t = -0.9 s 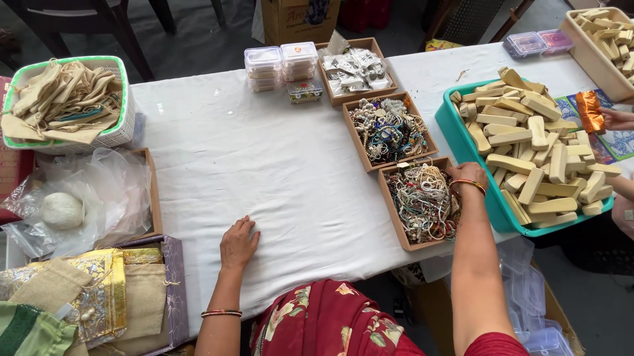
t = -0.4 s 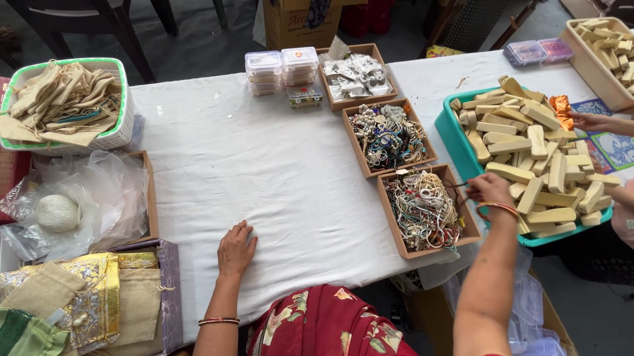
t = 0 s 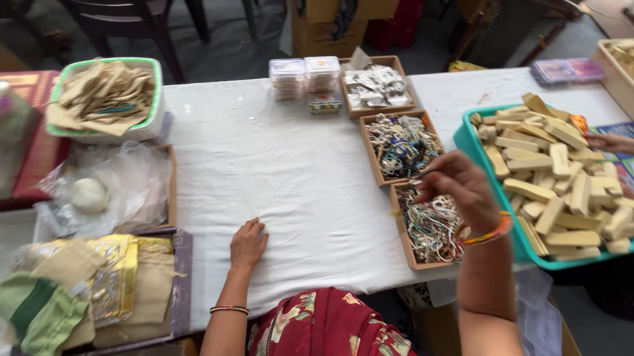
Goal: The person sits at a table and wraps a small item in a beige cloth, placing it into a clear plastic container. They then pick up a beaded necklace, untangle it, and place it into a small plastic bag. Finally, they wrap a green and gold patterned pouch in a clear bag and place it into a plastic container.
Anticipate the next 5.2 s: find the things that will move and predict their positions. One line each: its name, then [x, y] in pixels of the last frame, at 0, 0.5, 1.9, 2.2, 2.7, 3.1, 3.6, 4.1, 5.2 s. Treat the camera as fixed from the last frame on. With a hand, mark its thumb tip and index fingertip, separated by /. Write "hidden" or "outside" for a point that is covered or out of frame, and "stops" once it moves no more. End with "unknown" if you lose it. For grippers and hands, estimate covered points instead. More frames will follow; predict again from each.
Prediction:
dark beaded necklace with yellow tassel: [414, 190] [279, 199] [270, 205] [299, 206] [284, 207] [287, 209] [261, 189] [283, 190] [273, 188]
left hand: [266, 234]/[262, 225] [244, 232]/[240, 221] [280, 235]/[279, 230] [259, 225]/[262, 222] [256, 219]/[250, 219] [257, 207]/[253, 206] [214, 188]/[211, 183] [262, 215]/[246, 193] [258, 216]/[233, 194]
right hand: [437, 176]/[435, 168] [336, 195]/[345, 184] [315, 202]/[303, 195] [348, 197]/[342, 195] [306, 214]/[310, 190] [319, 203]/[314, 190] [306, 193]/[303, 195] [259, 218]/[257, 189] [299, 189]/[310, 168]

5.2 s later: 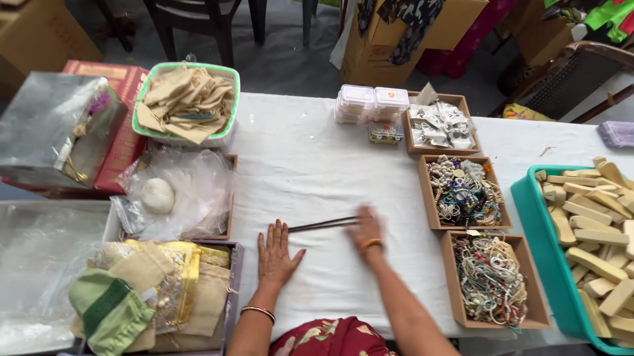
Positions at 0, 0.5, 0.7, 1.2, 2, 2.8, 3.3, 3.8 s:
dark beaded necklace with yellow tassel: [323, 224] [325, 228] [328, 231] [328, 237] [334, 233] [329, 234] [337, 240] [337, 232]
left hand: [304, 251]/[283, 223] [298, 249]/[285, 226] [288, 241]/[287, 231] [296, 256]/[296, 232] [295, 255]/[292, 234] [297, 252]/[292, 230] [302, 252]/[295, 245] [304, 252]/[305, 235]
right hand: [346, 227]/[360, 206] [358, 225]/[364, 208] [373, 225]/[368, 222] [321, 251]/[325, 223] [365, 227]/[386, 214] [322, 252]/[329, 223] [376, 232]/[373, 228] [329, 242]/[336, 218]

